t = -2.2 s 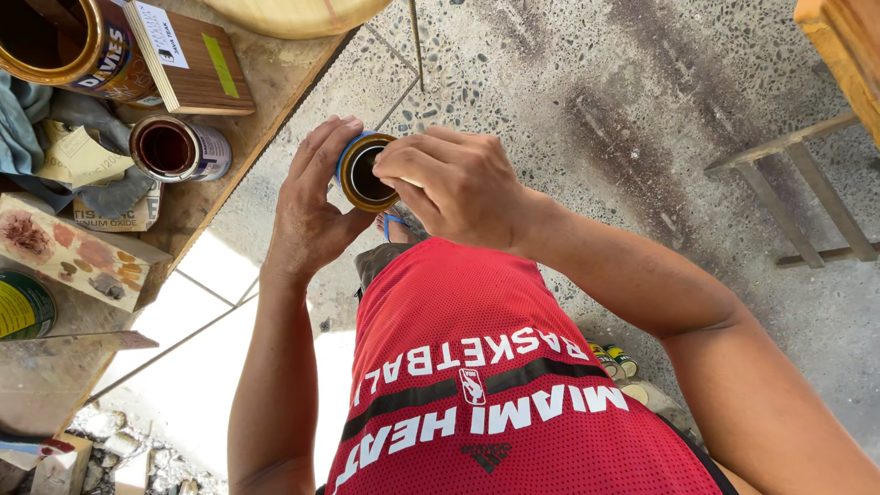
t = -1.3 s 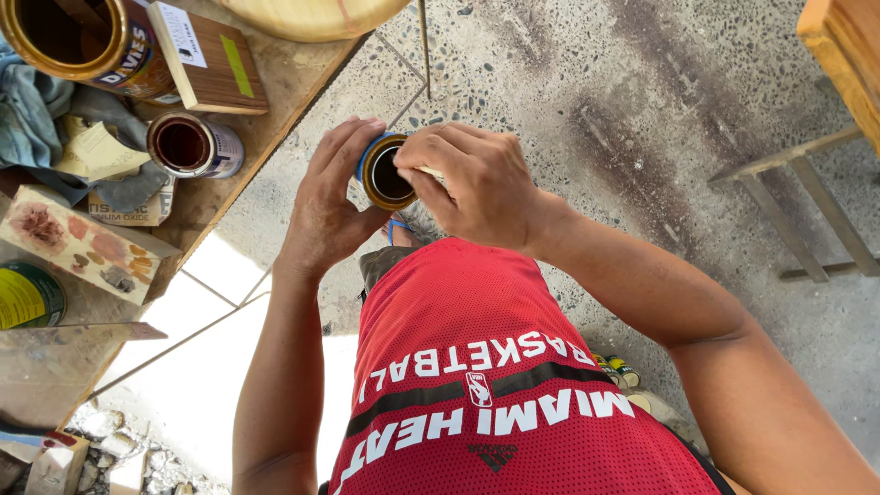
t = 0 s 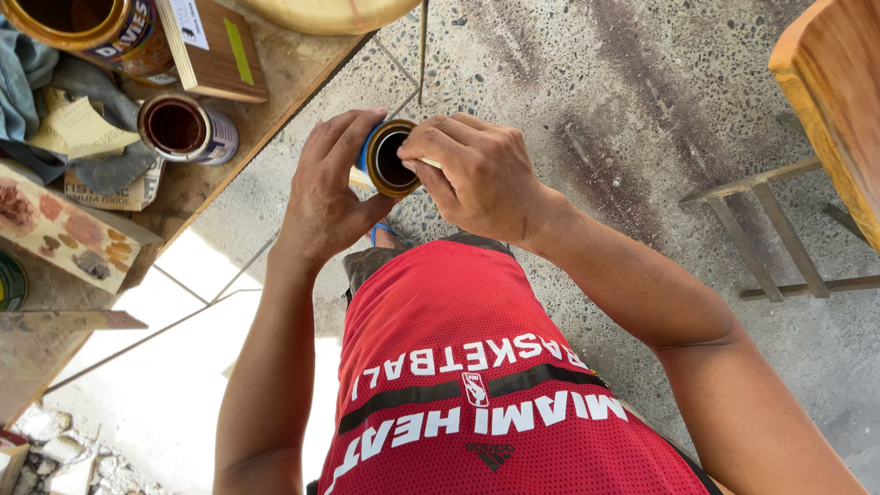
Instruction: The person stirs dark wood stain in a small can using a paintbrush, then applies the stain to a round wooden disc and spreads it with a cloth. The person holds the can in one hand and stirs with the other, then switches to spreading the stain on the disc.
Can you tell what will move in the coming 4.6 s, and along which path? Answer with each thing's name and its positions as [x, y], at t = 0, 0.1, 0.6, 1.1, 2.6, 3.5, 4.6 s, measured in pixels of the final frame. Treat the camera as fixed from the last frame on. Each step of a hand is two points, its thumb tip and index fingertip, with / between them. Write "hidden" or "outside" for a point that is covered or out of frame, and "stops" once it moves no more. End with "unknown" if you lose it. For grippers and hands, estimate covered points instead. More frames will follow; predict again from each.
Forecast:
small blue stain can with gold rim: [390, 158] [392, 158] [376, 153] [367, 148] [325, 95] [359, 46] outside
thin paintbrush: [426, 162] [429, 162] [486, 128] [509, 116] [336, 2] outside outside
left hand: [399, 191]/[382, 113] [399, 188]/[383, 112] [391, 193]/[358, 113] [389, 190]/[349, 108] [365, 101]/[281, 90] [384, 63]/[312, 11] outside
right hand: [408, 165]/[409, 155] [405, 166]/[407, 158] [529, 112]/[534, 101] [557, 101]/[566, 91] [339, 5]/[331, 4] [385, 16]/outside outside

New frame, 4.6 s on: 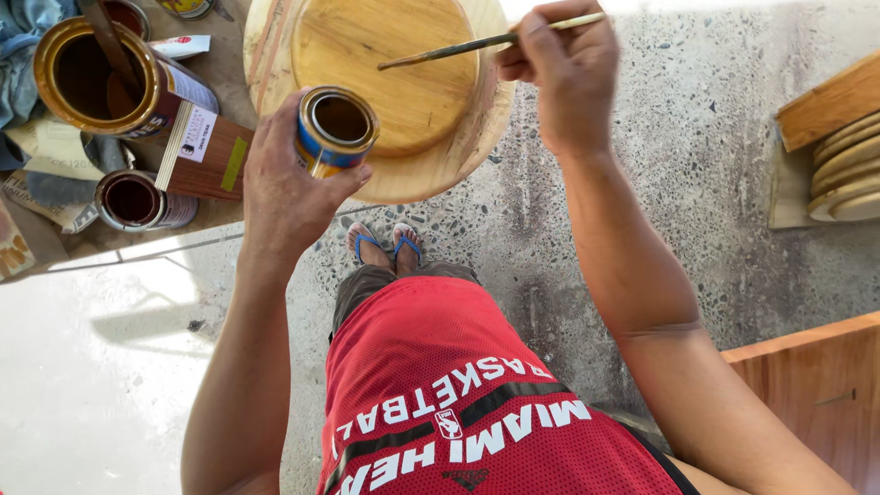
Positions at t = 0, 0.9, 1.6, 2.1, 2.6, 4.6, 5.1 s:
small blue stain can with gold rim: [334, 131] [323, 266] [373, 299] [362, 241] [356, 200] hidden hidden
thin paintbrush: [492, 41] [401, 52] [470, 41] [440, 6] [361, 142] hidden hidden
left hand: [365, 169]/[309, 90] [362, 270]/[283, 245] [415, 288]/[333, 294] [400, 238]/[319, 238] [394, 201]/[310, 188] unknown
right hand: [531, 17]/[530, 21] [421, 32]/[427, 30] outside outside [369, 151]/[340, 108] [421, 23]/[423, 17] outside

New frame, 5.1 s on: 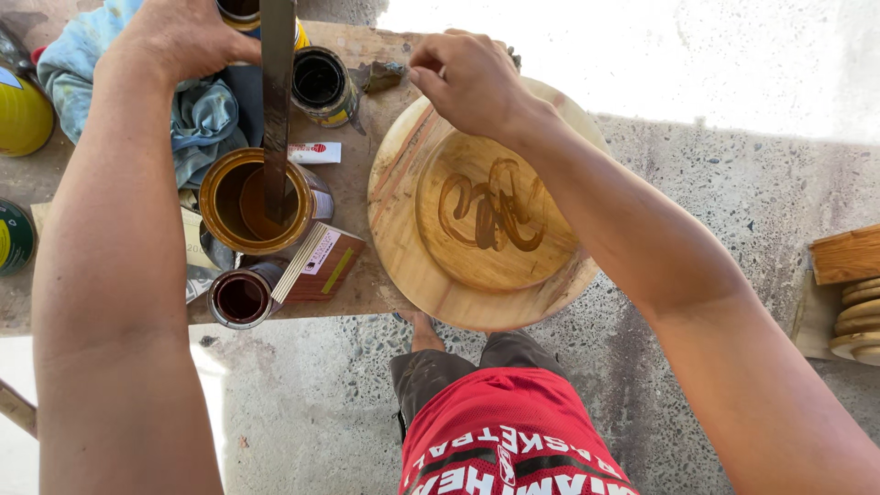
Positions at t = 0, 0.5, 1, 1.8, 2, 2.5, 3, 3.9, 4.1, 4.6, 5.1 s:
small dark stained cloth: [384, 76] [377, 89] [433, 206] [561, 267] [534, 209] [500, 163] [436, 166] hidden hidden hidden hidden
right hand: [406, 72]/[411, 72] [378, 78]/[370, 74] [451, 191]/[436, 175] [558, 248]/[541, 245] [536, 189]/[514, 185] [493, 155]/[471, 149] [438, 166]/[428, 167] [439, 198]/[436, 203] [493, 244]/[482, 252] [462, 225]/[453, 228] [437, 163]/[426, 167]

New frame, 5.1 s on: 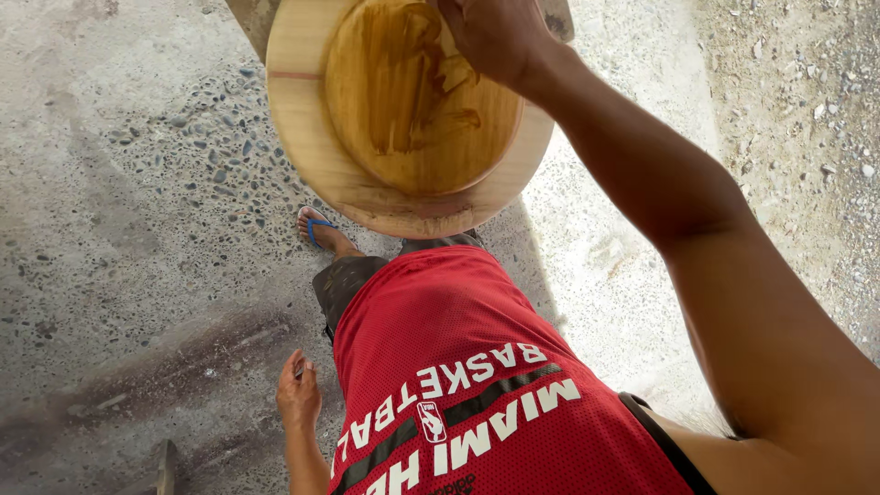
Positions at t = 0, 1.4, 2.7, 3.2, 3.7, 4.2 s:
left hand: [309, 356]/[297, 344] [306, 356]/[298, 343] [303, 360]/[295, 345] [288, 347]/[282, 331] [288, 348]/[286, 331] [293, 355]/[289, 338]
right hand: [431, 37]/[421, 31] [382, 65]/[365, 53] [435, 21]/[429, 18] [415, 147]/[399, 128] [397, 172]/[375, 169] [380, 111]/[362, 104]

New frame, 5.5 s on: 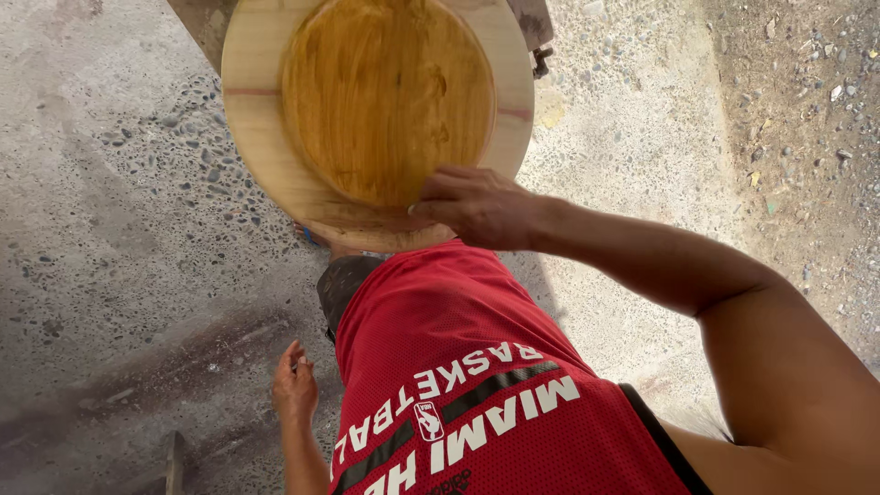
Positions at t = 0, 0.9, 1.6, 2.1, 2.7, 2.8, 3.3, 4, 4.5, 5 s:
left hand: [301, 354]/[296, 337] [288, 229]/[279, 204] [286, 233]/[283, 207] [244, 261]/[239, 238] [236, 273]/[230, 251] [236, 273]/[230, 251] [252, 291]/[239, 273] [337, 350]/[325, 342] [335, 352]/[327, 339] [335, 357]/[333, 344]
right hand: [426, 191]/[409, 191] [420, 166]/[404, 160] [374, 17]/[366, 16] unknown

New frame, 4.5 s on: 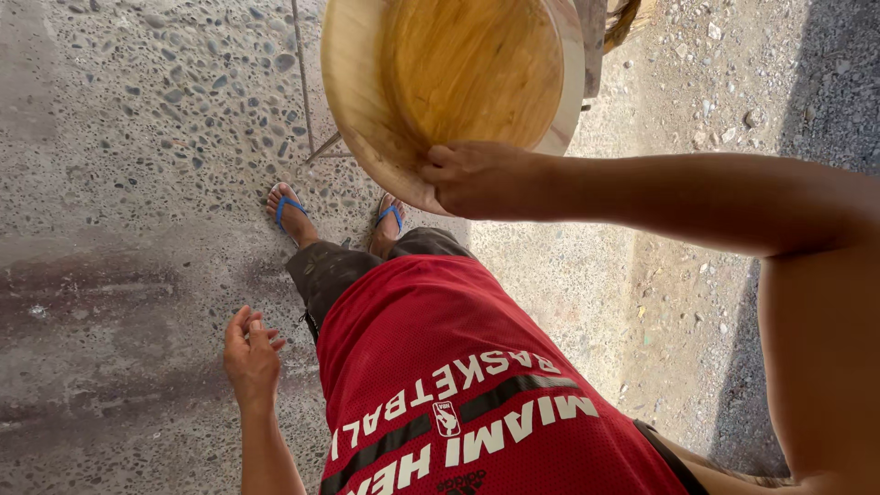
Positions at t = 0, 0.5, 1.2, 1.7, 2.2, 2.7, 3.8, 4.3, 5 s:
small dark stained cloth: hidden hidden [551, 47] hidden hidden hidden [465, 129] hidden hidden
left hand: [254, 321]/[247, 306] [252, 327]/[251, 314] [208, 221]/[217, 212] [214, 229]/[218, 213] [212, 272]/[213, 257] [222, 242]/[219, 228] [359, 201]/[294, 129] [367, 201]/[300, 133] [352, 188]/[304, 139]
right hand: [456, 185]/[455, 173] [413, 29]/[399, 35] [542, 34]/[531, 24] [467, 106]/[454, 79] [424, 146]/[404, 122] [459, 116]/[445, 103] [463, 147]/[458, 124] [402, 189]/[401, 158] [458, 153]/[448, 135]

